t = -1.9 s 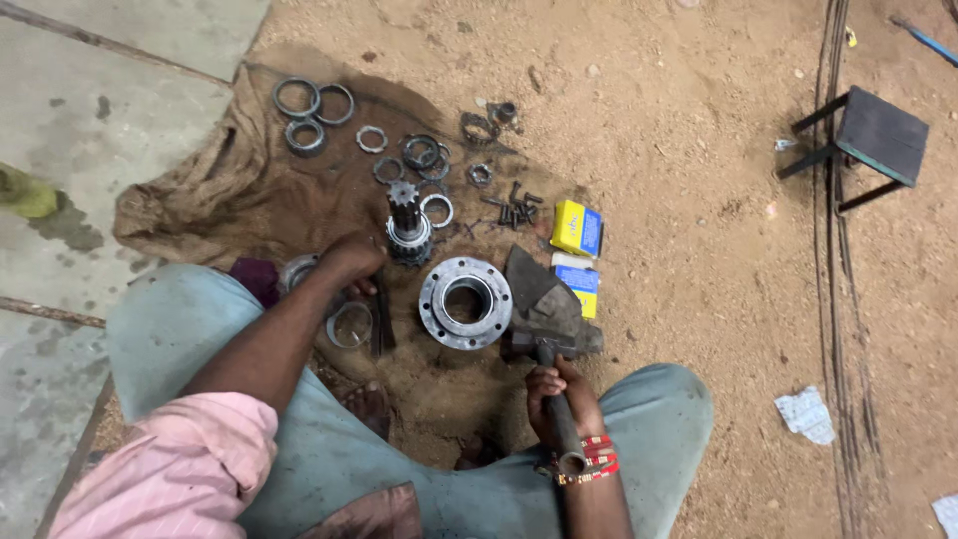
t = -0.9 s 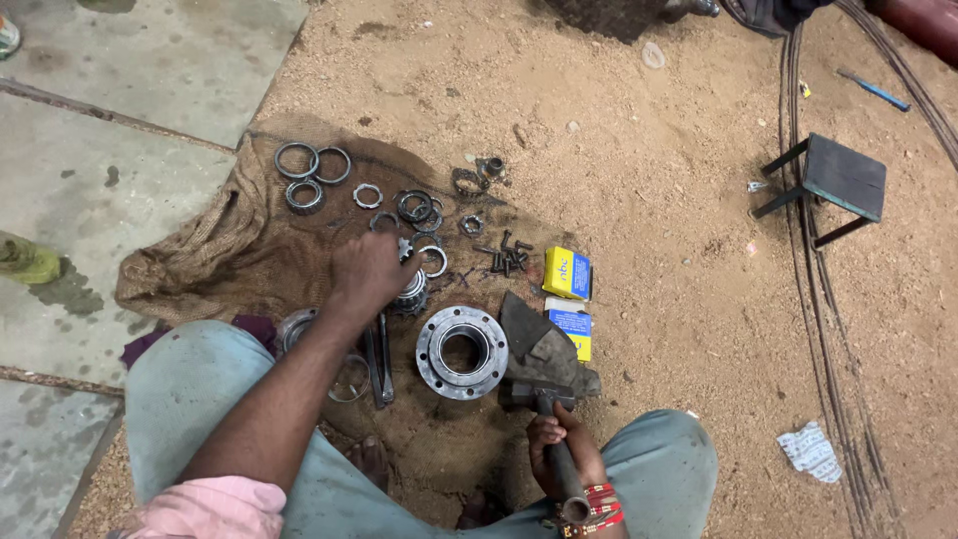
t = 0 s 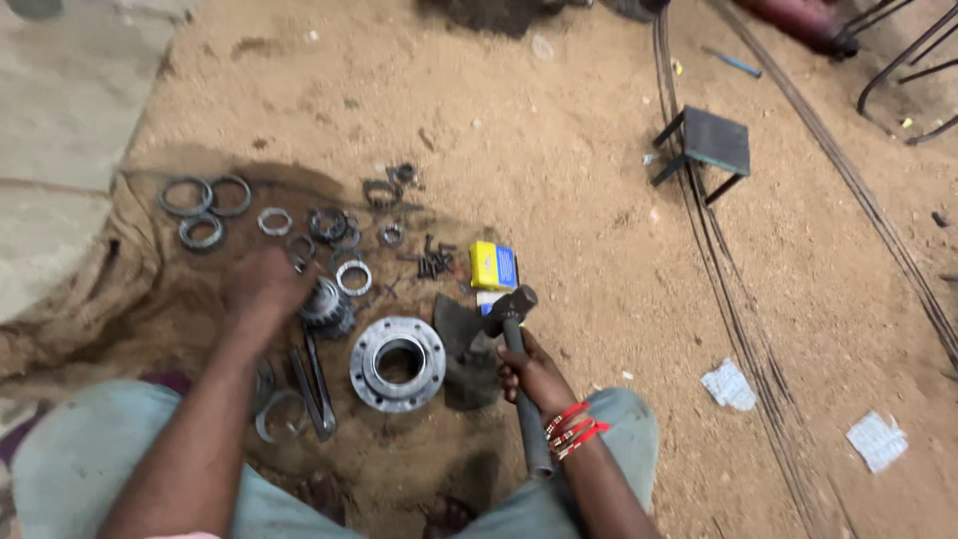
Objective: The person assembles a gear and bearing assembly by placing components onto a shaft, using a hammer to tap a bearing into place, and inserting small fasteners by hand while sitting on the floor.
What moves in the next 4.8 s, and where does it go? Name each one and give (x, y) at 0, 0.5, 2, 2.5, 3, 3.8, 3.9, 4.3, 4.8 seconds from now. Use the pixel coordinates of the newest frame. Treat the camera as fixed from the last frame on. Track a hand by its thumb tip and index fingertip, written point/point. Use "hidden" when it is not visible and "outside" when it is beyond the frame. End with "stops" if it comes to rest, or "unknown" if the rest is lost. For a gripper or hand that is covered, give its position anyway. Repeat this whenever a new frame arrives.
steel hammer: (522, 371) (486, 361) (492, 351) stops
round flanged bearing housing: (398, 364) (398, 364) (386, 367) (378, 356) stops
left hand: (321, 268)/(287, 276) (339, 280)/(305, 273) (170, 211)/(174, 235) (168, 211)/(171, 236) (175, 213)/(174, 238) (325, 286)/(309, 256) stops
right hand: (504, 357)/(507, 338) (484, 388)/(491, 344) (438, 371)/(446, 347) (424, 400)/(436, 334) (429, 395)/(438, 331) (427, 393)/(411, 381) (426, 390)/(410, 379) (429, 390)/(409, 375) (427, 360)/(432, 341)

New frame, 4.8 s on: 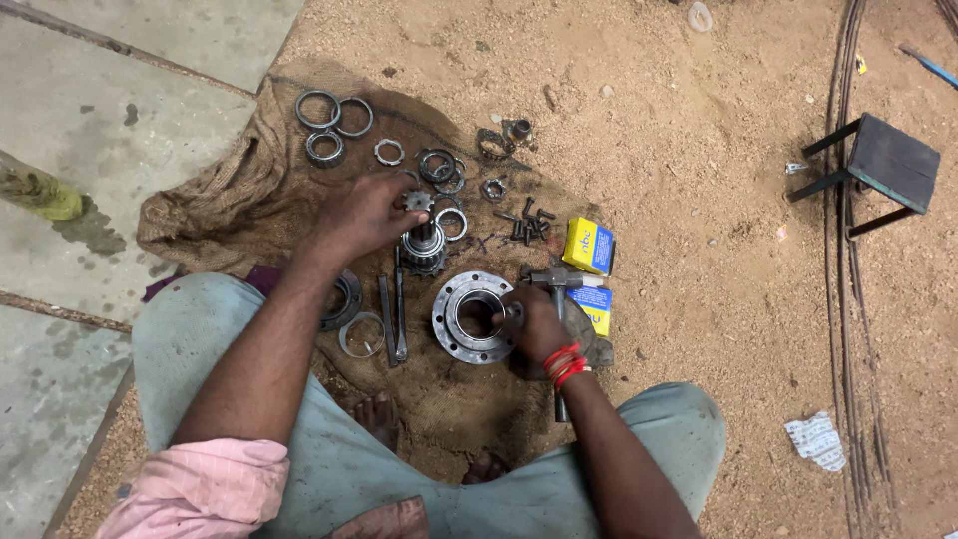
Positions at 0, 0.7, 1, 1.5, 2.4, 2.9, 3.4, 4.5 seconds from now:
yellow and blue bearing box: (591, 308) (591, 308) (591, 308) (591, 308) (591, 308) (612, 300) (628, 320) (628, 320)
yellow and blue bearing box: (588, 246) (588, 246) (588, 246) (588, 246) (588, 246) (588, 246) (585, 238) (605, 256)
dark grey rag: (584, 338) (584, 338) (584, 338) (584, 338) (563, 340) (564, 331) (565, 358) (565, 358)
left hand: (428, 222)/(413, 190) (487, 372)/(474, 348) (480, 375)/(479, 356) (478, 360)/(476, 363) (478, 352)/(481, 350) (480, 352)/(485, 332) (490, 376)/(485, 325) (487, 387)/(481, 334)
right hand: (500, 323)/(509, 305) (504, 322)/(513, 324) (503, 324)/(516, 325) (522, 326)/(536, 312) (583, 323)/(605, 326) (615, 308)/(643, 311) (558, 248)/(608, 244) (610, 273)/(629, 247)

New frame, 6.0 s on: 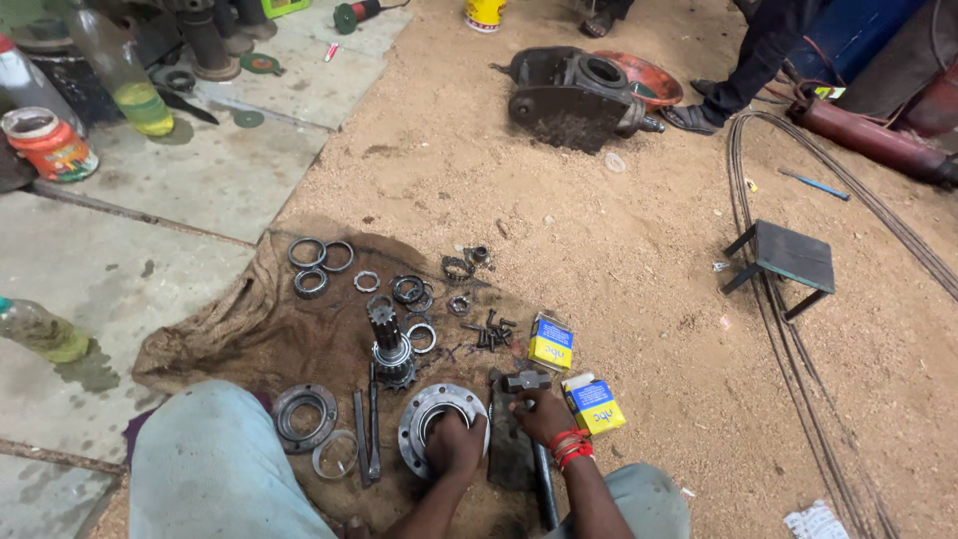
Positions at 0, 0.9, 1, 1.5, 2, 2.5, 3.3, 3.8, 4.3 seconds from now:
round flanged bearing housing: (445, 430) (423, 447) (422, 452) (417, 448) (408, 459) (450, 413) (446, 412) (452, 410) (448, 401)
left hand: (483, 416)/(462, 425) (457, 428)/(445, 432) (454, 435)/(444, 431) (439, 434)/(427, 439) (419, 429)/(404, 443) (445, 410)/(438, 416) (428, 432)/(429, 430) (422, 425)/(428, 437) (454, 412)/(427, 406)
right hand: (510, 408)/(518, 401) (457, 423)/(462, 434) (461, 420)/(466, 432) (455, 416)/(469, 425) (440, 433)/(456, 445) (468, 420)/(486, 419) (516, 404)/(522, 393) (526, 410)/(524, 394) (525, 412)/(520, 398)

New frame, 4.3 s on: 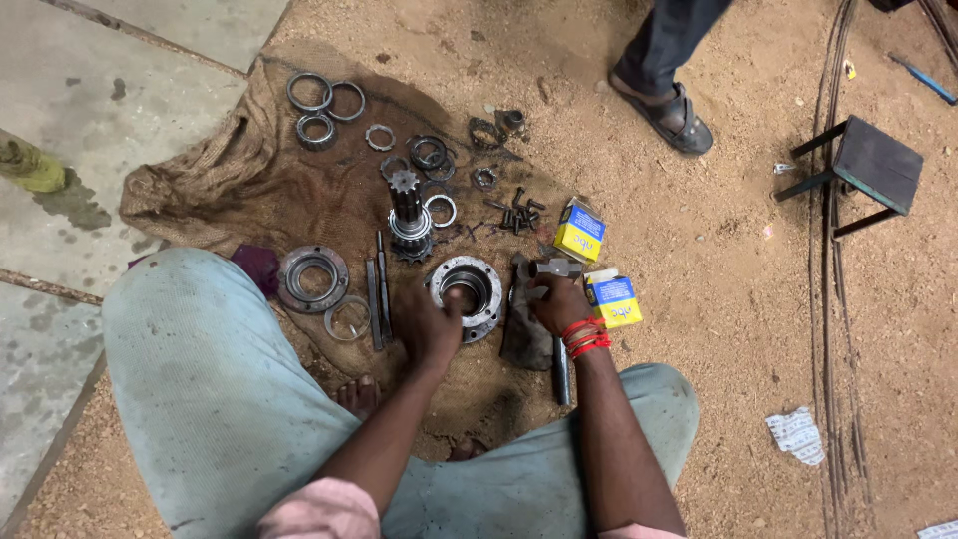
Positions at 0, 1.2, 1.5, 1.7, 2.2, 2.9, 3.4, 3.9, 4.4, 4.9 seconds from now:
tapered roller bearing: hidden hidden (518, 302) (518, 302) (521, 294) (577, 261) (529, 278) (478, 299) (489, 305) (460, 295)
dark grey rag: (528, 323) (528, 323) (552, 316) (559, 315) (567, 329) stops
left hand: (459, 296)/(430, 286) (476, 334)/(472, 313) (469, 341)/(470, 299) (477, 344)/(470, 302) (479, 345)/(471, 300) (497, 306)/(486, 276) (509, 294)/(512, 246) (484, 324)/(485, 277) (460, 299)/(455, 236) (428, 259)/(419, 237)
right hand: (534, 305)/(530, 289) (558, 289)/(556, 275) (530, 310)/(526, 300) (541, 312)/(550, 312) (524, 306)/(525, 303) (614, 232)/(565, 220) (559, 257)/(528, 253) (513, 292)/(466, 301) (534, 287)/(483, 278) (463, 314)/(467, 306)

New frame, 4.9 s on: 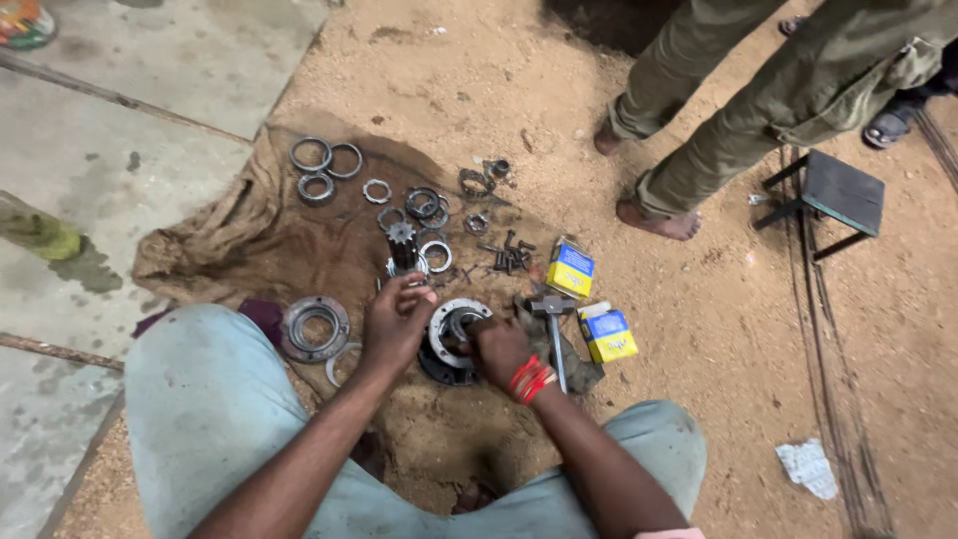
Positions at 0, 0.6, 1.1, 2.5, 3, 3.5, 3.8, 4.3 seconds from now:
left hand: (432, 296)/(422, 275) (429, 299)/(422, 286) (440, 307)/(434, 299) (428, 347)/(440, 327) (437, 364)/(430, 359) (445, 372)/(426, 362) (463, 354)/(437, 344) (460, 320)/(453, 313)
right hand: (465, 346)/(469, 339) (431, 358)/(462, 344) (429, 366)/(462, 337) (472, 379)/(477, 331) (478, 347)/(470, 317) (470, 372)/(475, 320) (461, 378)/(477, 338) (546, 340)/(558, 323)

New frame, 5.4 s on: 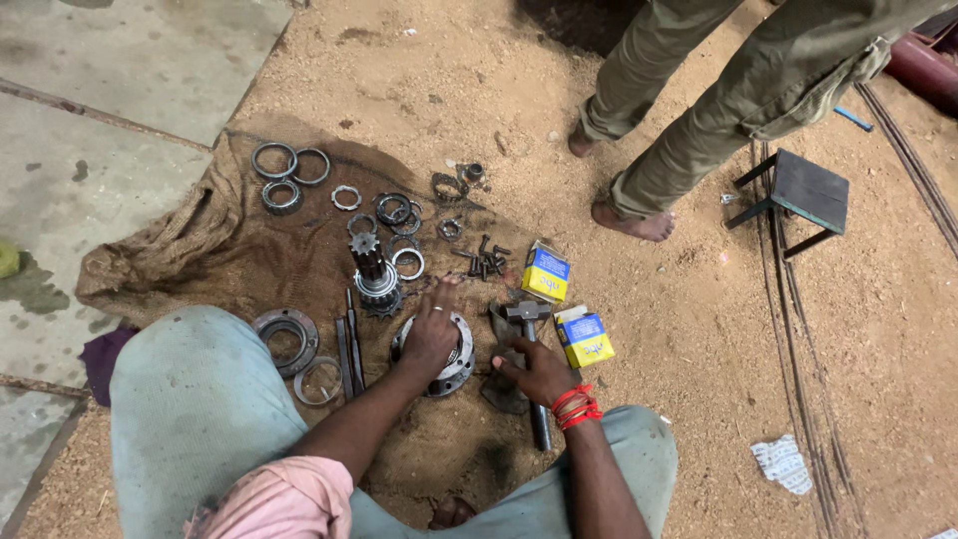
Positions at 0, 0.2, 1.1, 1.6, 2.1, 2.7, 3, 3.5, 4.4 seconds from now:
tapered roller bearing: (440, 350) (440, 345) (439, 350) (441, 351) (438, 349) (441, 340) (441, 343) (476, 324) (444, 363)
left hand: (429, 335)/(426, 337) (427, 333)/(422, 337) (428, 336)/(426, 339) (435, 335)/(431, 340) (436, 343)/(434, 343) (467, 387)/(448, 343) (474, 391)/(450, 350) (425, 273)/(471, 302) (372, 304)/(451, 343)
right hand: (493, 363)/(509, 343) (493, 362)/(509, 343) (490, 364)/(503, 347) (490, 364)/(502, 348) (492, 362)/(503, 347) (495, 360)/(506, 342) (493, 356)/(505, 339) (495, 314)/(491, 300) (439, 391)/(441, 347)

